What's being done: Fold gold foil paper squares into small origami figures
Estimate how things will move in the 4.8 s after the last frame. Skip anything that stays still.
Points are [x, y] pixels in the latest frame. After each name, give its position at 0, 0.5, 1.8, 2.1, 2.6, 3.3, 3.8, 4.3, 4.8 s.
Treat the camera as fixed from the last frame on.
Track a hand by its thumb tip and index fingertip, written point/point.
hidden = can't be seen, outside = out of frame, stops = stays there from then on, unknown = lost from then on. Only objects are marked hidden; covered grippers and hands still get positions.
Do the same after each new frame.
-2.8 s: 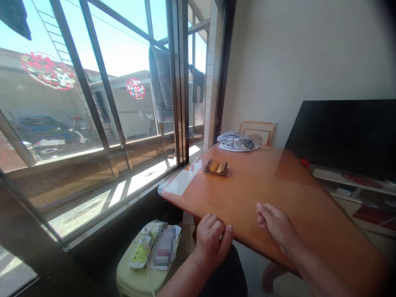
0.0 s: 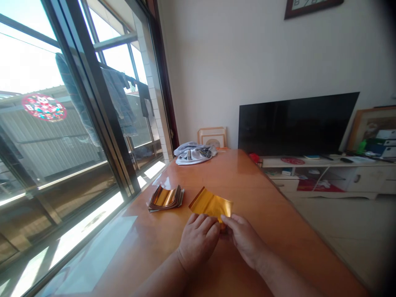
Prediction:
gold foil paper square with white back: [211, 206] [217, 213] [211, 234] [212, 229] [210, 226] [209, 227] [210, 223] [214, 217] [212, 218]
left hand: [220, 232]/[222, 230] [200, 211]/[197, 204] [204, 224]/[204, 219] [211, 262]/[210, 241] [197, 245]/[203, 244] [204, 246]/[205, 250] [210, 238]/[205, 245] [217, 248]/[221, 254] [209, 238]/[213, 241]
right hand: [223, 215]/[215, 217] [228, 213]/[222, 212] [228, 254]/[221, 250] [223, 251]/[220, 247] [228, 248]/[225, 247] [228, 246]/[226, 249] [227, 238]/[230, 244] [228, 235]/[230, 241] [229, 235]/[230, 241]

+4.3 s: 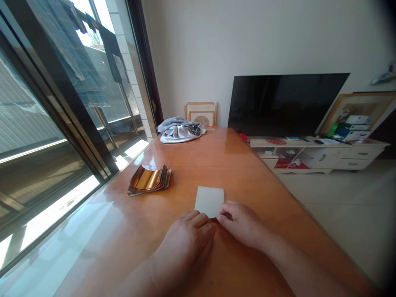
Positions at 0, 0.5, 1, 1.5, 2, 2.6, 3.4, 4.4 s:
left hand: [212, 235]/[216, 240] [201, 223]/[206, 226] [201, 220]/[206, 215] [215, 248]/[223, 240] [232, 258]/[220, 222] [238, 266]/[219, 221] stops
right hand: [221, 217]/[224, 223] [223, 218]/[225, 223] [222, 214]/[224, 221] [222, 212]/[223, 220] [221, 211]/[223, 219] [222, 211]/[224, 218] [229, 208]/[227, 211] [237, 232]/[223, 224]

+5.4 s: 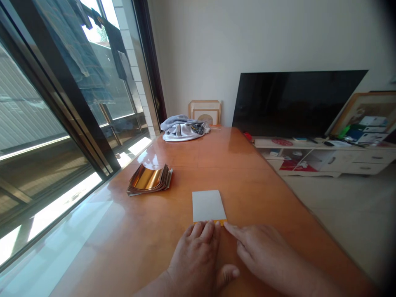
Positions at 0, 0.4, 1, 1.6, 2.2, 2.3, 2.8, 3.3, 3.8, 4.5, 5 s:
left hand: [240, 271]/[224, 230] [242, 273]/[225, 231] [245, 278]/[225, 232] [249, 285]/[227, 236] [243, 277]/[222, 242] [240, 276]/[218, 245] [225, 279]/[208, 247] [217, 281]/[200, 249] [212, 247]/[203, 244] [217, 255]/[212, 251] [218, 255]/[211, 251]
right hand: [245, 244]/[225, 228] [243, 241]/[227, 232] [247, 245]/[226, 229] [247, 241]/[229, 229] [246, 243]/[229, 232] [246, 244]/[228, 233] [244, 243]/[227, 231] [244, 243]/[227, 233] [244, 243]/[228, 234] [235, 245]/[217, 234] [238, 247]/[220, 234]

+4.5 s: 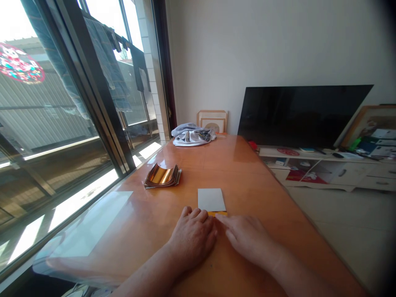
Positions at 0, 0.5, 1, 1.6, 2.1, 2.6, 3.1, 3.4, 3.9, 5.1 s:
gold foil paper square with white back: [212, 202] [212, 202] [212, 202] [212, 202] [212, 202] [211, 203] [211, 203] [211, 204] [211, 204] [214, 178]
left hand: [217, 232]/[213, 231] [217, 232]/[212, 231] [218, 232]/[212, 230] [222, 236]/[216, 226] [222, 236]/[213, 229] [228, 242]/[214, 224] [229, 241]/[210, 224] [227, 240]/[210, 224] [221, 236]/[211, 224] [209, 198]/[211, 198]
right hand: [231, 228]/[217, 220] [234, 230]/[220, 221] [240, 228]/[227, 220] [237, 227]/[224, 214] [237, 229]/[225, 218] [236, 228]/[224, 218] [236, 227]/[225, 219] [235, 226]/[227, 221] [229, 214]/[227, 215] [233, 204]/[233, 189]

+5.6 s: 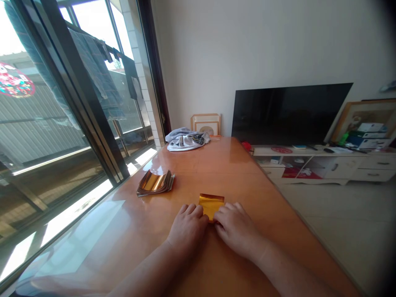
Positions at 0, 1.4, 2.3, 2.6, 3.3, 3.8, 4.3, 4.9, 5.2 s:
left hand: [205, 224]/[205, 228] [200, 217]/[204, 213] [226, 261]/[213, 224] [227, 260]/[212, 223] [227, 258]/[212, 223] [226, 256]/[213, 224] stops
right hand: [218, 222]/[219, 226] [219, 216]/[222, 220] [220, 217]/[223, 221] [220, 217]/[223, 222] [221, 218]/[224, 222] stops

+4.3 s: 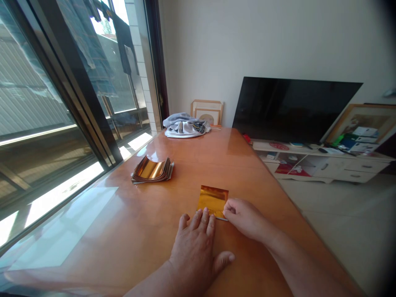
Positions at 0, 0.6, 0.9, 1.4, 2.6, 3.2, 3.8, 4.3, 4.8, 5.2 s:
left hand: [235, 254]/[217, 218] [236, 252]/[219, 218] [237, 253]/[220, 220] [238, 256]/[221, 221] [235, 261]/[219, 227] [239, 265]/[222, 227] [238, 265]/[223, 228] [228, 260]/[210, 224] [211, 246]/[197, 222] [198, 224]/[206, 210]
right hand: [228, 212]/[229, 217] [228, 213]/[229, 217] [230, 215]/[230, 218] [230, 215]/[231, 219] [231, 240]/[220, 219] [235, 240]/[226, 224] [230, 236]/[222, 222] [231, 235]/[222, 222] stops

